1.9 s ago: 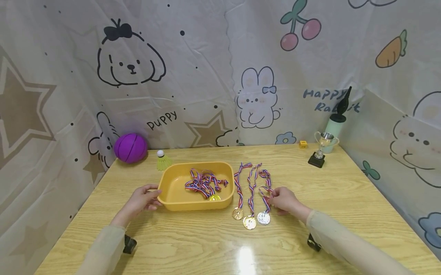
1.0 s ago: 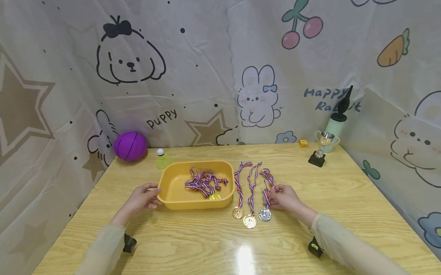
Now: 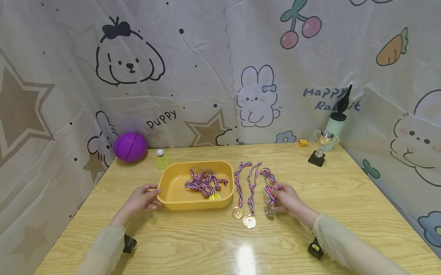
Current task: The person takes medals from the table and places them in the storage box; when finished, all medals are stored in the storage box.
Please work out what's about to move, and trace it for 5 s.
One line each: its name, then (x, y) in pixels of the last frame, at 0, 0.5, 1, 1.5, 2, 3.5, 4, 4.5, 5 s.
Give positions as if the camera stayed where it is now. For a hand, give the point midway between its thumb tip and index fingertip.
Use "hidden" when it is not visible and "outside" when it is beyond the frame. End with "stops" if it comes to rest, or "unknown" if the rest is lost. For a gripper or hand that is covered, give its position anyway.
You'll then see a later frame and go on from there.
silver medal with striped ribbon: (269, 211) (271, 207) (271, 203) (265, 196) (242, 176) hidden hidden hidden (216, 197)
right hand: (269, 189) (268, 183) (265, 177) (257, 171) (234, 152) (205, 178) (205, 178) (204, 179) (213, 170)

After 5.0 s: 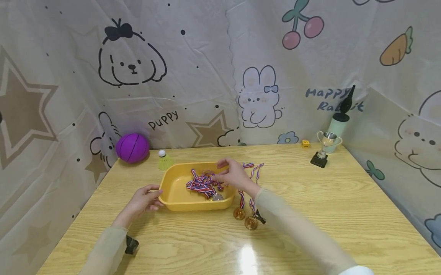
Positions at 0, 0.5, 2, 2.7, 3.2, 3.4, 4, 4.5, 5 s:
gold medal with striped ribbon: (251, 223) (251, 223) (251, 223) (252, 223) (253, 221) (254, 220) (254, 217) (257, 218) (264, 217)
right hand: (215, 171) (246, 173) (251, 200) (251, 203) (252, 201) (253, 200) (252, 198) (252, 195) (253, 193)

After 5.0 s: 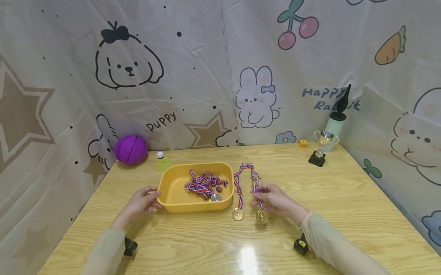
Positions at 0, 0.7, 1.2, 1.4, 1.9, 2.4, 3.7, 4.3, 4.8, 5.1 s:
gold medal with striped ribbon: (262, 217) (261, 198) (245, 184) (237, 181) (223, 184) (221, 193) (221, 196) stops
right hand: (251, 193) (250, 176) (233, 160) (224, 157) (213, 163) (213, 173) (214, 180) (212, 182) (216, 178) (229, 174)

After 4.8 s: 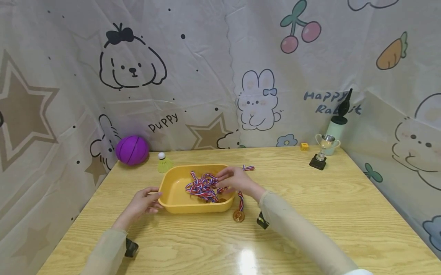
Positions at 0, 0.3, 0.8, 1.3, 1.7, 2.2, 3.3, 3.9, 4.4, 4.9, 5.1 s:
bronze medal with striped ribbon: (238, 216) (238, 216) (238, 216) (238, 216) (238, 216) (241, 215) (244, 207) (246, 207) (244, 193) (226, 177) (214, 176)
right hand: (217, 180) (231, 176) (245, 188) (241, 195) (240, 196) (241, 195) (242, 186) (245, 184) (241, 171) (224, 154) (212, 152)

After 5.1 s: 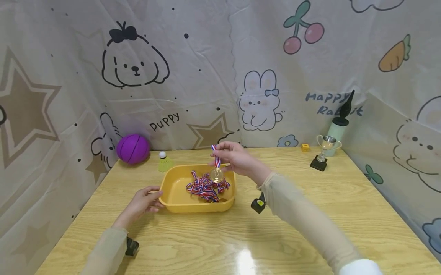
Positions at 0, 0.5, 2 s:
bronze medal with striped ribbon: (216, 176) (188, 185) (191, 201)
right hand: (214, 152) (187, 163) (193, 186)

